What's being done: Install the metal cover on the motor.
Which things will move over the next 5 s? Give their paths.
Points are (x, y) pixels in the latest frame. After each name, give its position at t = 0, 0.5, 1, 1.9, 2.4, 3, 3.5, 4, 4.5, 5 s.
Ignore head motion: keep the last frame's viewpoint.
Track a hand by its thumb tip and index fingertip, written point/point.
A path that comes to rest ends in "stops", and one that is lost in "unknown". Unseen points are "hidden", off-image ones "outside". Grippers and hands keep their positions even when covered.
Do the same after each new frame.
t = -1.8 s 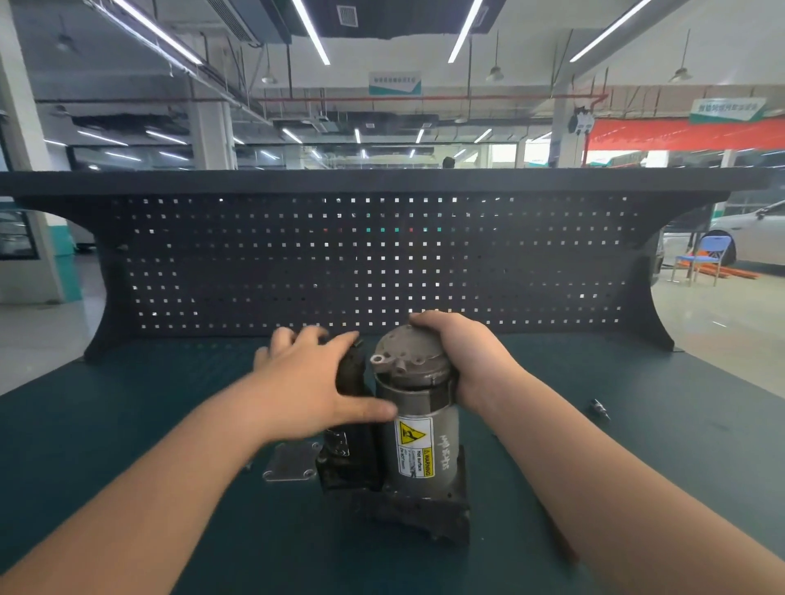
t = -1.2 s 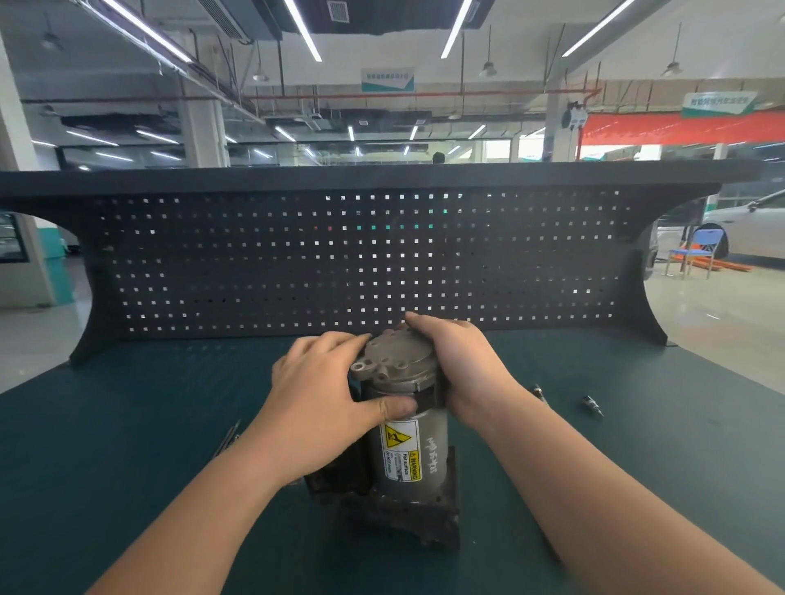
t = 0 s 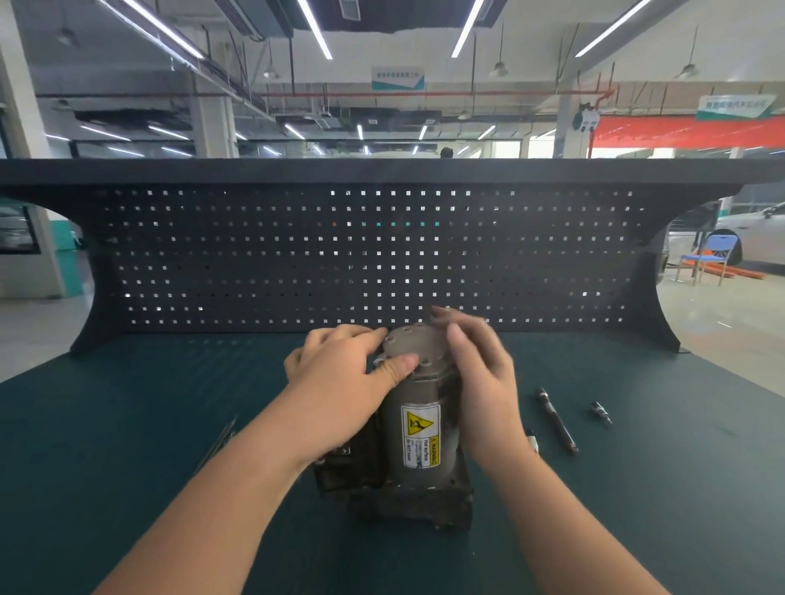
round gray metal cover: (417, 348) (414, 352) (414, 352) (416, 351) (420, 348) (421, 348) (421, 349) (421, 349) (420, 359) (406, 361)
long steel bolt: (206, 460) (206, 460) (217, 447) (361, 251) (404, 296) (497, 226) (474, 243) (452, 287) hidden hidden
long steel bolt: (198, 466) (198, 466) (212, 446) (355, 255) (397, 296) (378, 296) (381, 299) (381, 300) (390, 283) (401, 260)
left hand: (412, 346)/(391, 314) (231, 340)/(250, 339) (208, 471)/(189, 484) (348, 286)/(370, 306) (387, 302)/(410, 329) (369, 301)/(392, 320) (369, 300)/(393, 323) (370, 302)/(397, 326) (373, 290)/(403, 315) (341, 261)/(368, 314)
right hand: (441, 329)/(429, 325) (387, 395)/(422, 338) (389, 395)/(423, 338) (387, 397)/(420, 340) (456, 321)/(444, 298) (500, 218)/(490, 216) (466, 247)/(459, 253) (426, 296)/(436, 298) (399, 288)/(380, 284) (376, 247)/(376, 267)

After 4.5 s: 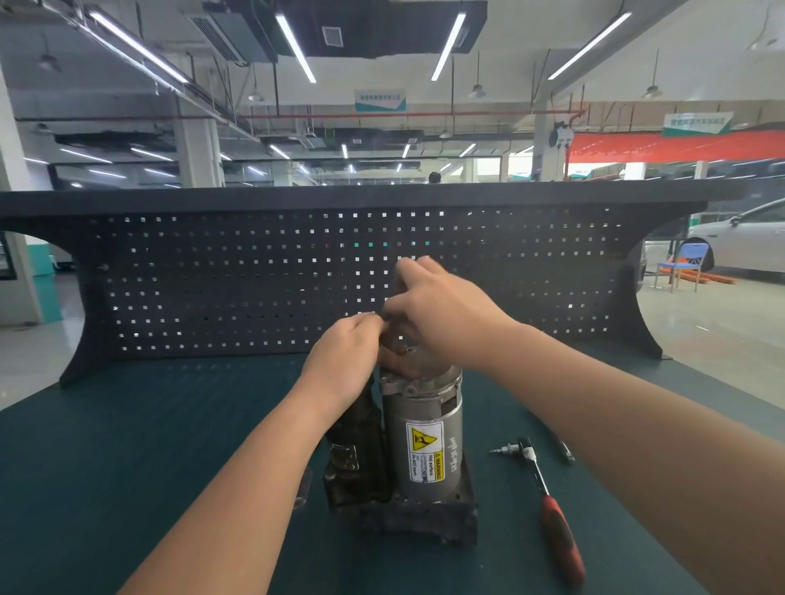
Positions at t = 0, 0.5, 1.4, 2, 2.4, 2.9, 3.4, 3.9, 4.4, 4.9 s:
motor assembly with yellow warning label: (402, 450) (402, 450) (402, 450) (399, 448) (399, 444) (399, 449) (397, 445) (396, 442) (399, 439) (400, 435)
long steel bolt: (394, 309) (407, 289) (387, 414) (387, 414) (394, 444) (391, 447) (389, 439) (386, 442) (391, 431) (394, 421)
left hand: (377, 314)/(405, 337) (345, 288)/(372, 337) (339, 300)/(377, 316) (382, 306)/(395, 338) (390, 390)/(395, 370) (402, 379)/(405, 365) (405, 360)/(393, 367) (406, 386)/(388, 385) (406, 384)/(395, 374) (368, 385)/(354, 386)
right hand: (400, 311)/(382, 307) (382, 277)/(384, 295) (356, 292)/(391, 290) (376, 472)/(418, 367) (378, 466)/(425, 358) (383, 462)/(459, 357) (383, 469)/(467, 380) (381, 465)/(460, 369) stops

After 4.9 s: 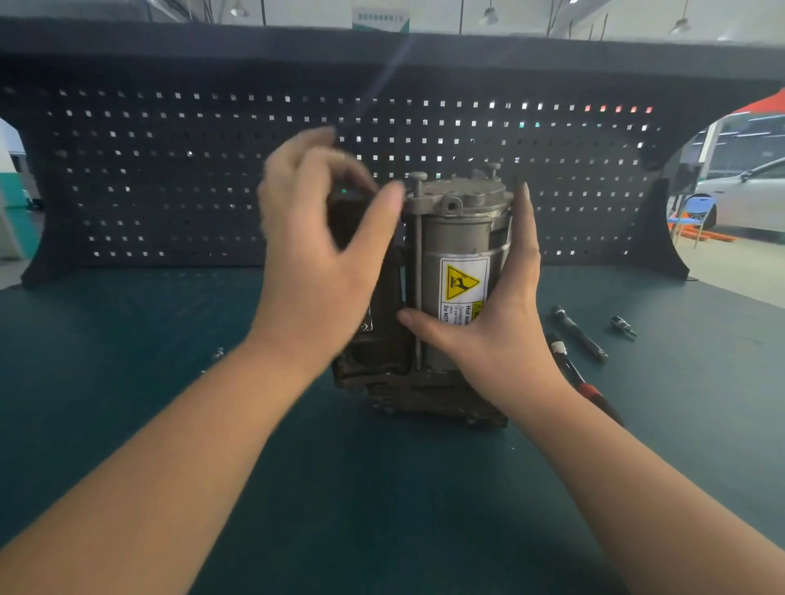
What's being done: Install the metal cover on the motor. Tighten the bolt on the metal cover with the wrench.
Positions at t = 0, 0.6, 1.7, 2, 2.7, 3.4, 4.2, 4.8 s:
round gray metal cover: (460, 195) (463, 196) (434, 194) (397, 200) (401, 200) (480, 190) (529, 182) (519, 175)
motor assembly with yellow warning label: (422, 299) (431, 307) (433, 314) (423, 317) (424, 318) (462, 305) (494, 295) (486, 271)
long steel bolt: (494, 169) (494, 169) (488, 256) (460, 258) (462, 258) (525, 173) (493, 170) (493, 170)
long steel bolt: (418, 272) (419, 273) (380, 246) (346, 225) (349, 224) (427, 270) (508, 265) (508, 265)
red-handled ratchet wrench: (584, 384) (584, 384) (584, 384) (584, 384) (584, 384) (583, 374) (583, 363) outside
left hand: (394, 193)/(374, 196) (427, 291)/(428, 290) (491, 308)/(376, 219) (453, 299)/(373, 238) (457, 300)/(372, 232) (534, 324)/(374, 177) (535, 218)/(514, 162) (559, 219)/(519, 165)
right hand: (403, 325)/(513, 198) (433, 290)/(502, 195) (490, 246)/(471, 262) (458, 269)/(465, 265) (464, 295)/(474, 301) (459, 290)/(504, 198) (560, 360)/(557, 361) (581, 61)/outside

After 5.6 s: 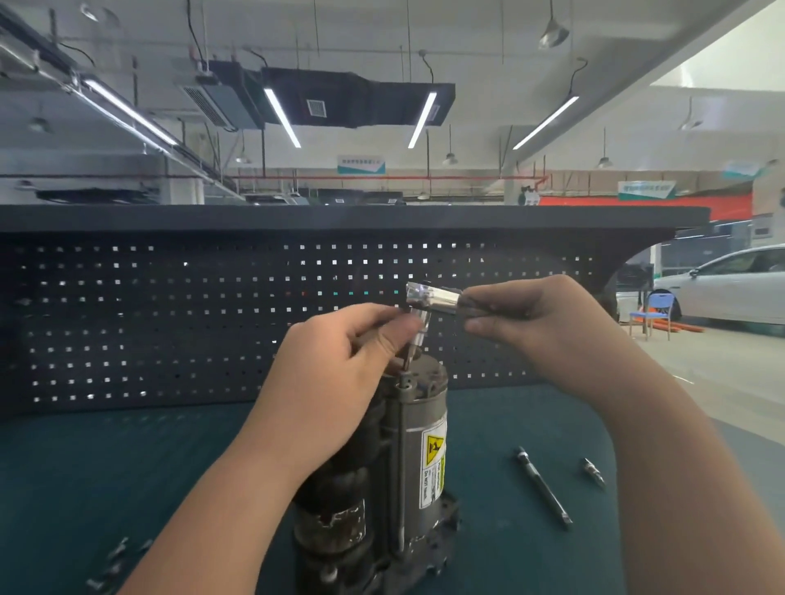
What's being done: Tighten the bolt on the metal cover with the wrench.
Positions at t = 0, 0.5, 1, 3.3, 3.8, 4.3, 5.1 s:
long steel bolt: (402, 464) (404, 465) (406, 462) (416, 470) (408, 473) (415, 477) (403, 471)
red-handled ratchet wrench: (521, 307) (520, 295) (548, 276) (565, 327) (558, 311) (541, 335) (549, 352)
left hand: (422, 311)/(429, 323) (420, 337)/(432, 316) (407, 329)/(428, 316) (429, 333)/(440, 324) (426, 337)/(435, 333) (423, 328)/(435, 342) (428, 338)/(423, 342)
right hand: (452, 322)/(446, 300) (444, 298)/(438, 289) (461, 274)/(489, 273) (501, 287)/(519, 262) (489, 267)/(502, 225) (461, 249)/(444, 234) (483, 296)/(498, 250)

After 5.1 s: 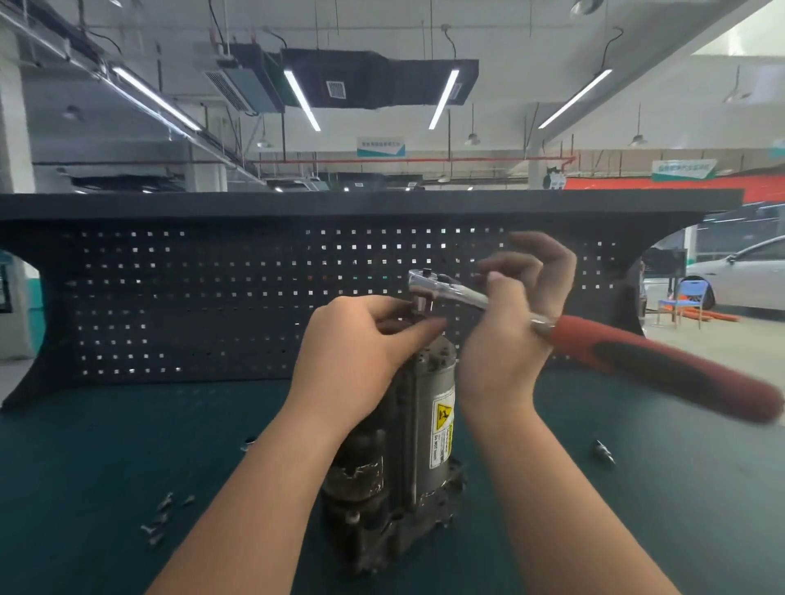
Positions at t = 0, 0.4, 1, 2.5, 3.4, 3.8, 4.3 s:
long steel bolt: (415, 432) (413, 432) (414, 430) (409, 432) (413, 426) (414, 459) (415, 456)
red-handled ratchet wrench: (552, 330) (561, 296) (566, 305) (557, 294) (525, 300) (374, 354) (382, 343)
left hand: (440, 317)/(436, 321) (433, 312)/(437, 312) (445, 319)/(442, 316) (434, 313)/(432, 315) (427, 311)/(430, 327) (393, 276)/(406, 331) (393, 305)/(374, 295)
right hand: (493, 278)/(508, 234) (496, 247)/(504, 215) (505, 262)/(506, 235) (498, 256)/(504, 227) (464, 231)/(491, 185) (347, 275)/(358, 218) (350, 267)/(352, 217)

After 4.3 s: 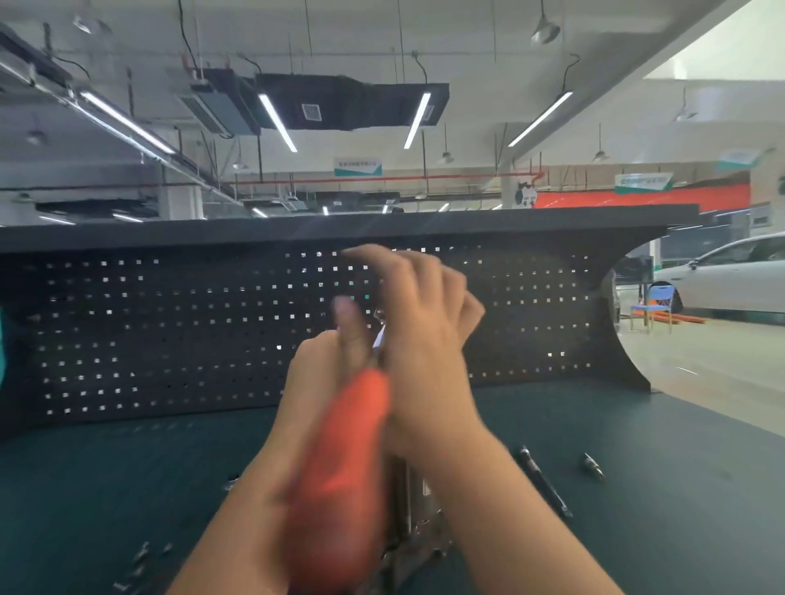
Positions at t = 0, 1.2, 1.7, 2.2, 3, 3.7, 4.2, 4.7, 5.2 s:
long steel bolt: (408, 494) (411, 460) (412, 464) (405, 497) (404, 459) stops
red-handled ratchet wrench: (370, 377) (541, 316) (438, 379) (344, 377) (541, 330) (536, 329) (532, 318) (521, 326) (491, 344)
left hand: (379, 332)/(358, 321) (422, 346)/(428, 349) unknown
right hand: (335, 301)/(335, 251) (461, 282)/(487, 229) (381, 298)/(376, 263) (332, 303)/(329, 250) (457, 285)/(472, 242) (475, 287)/(479, 252) (476, 283)/(517, 231) (437, 281)/(456, 220) (419, 290)/(420, 243)

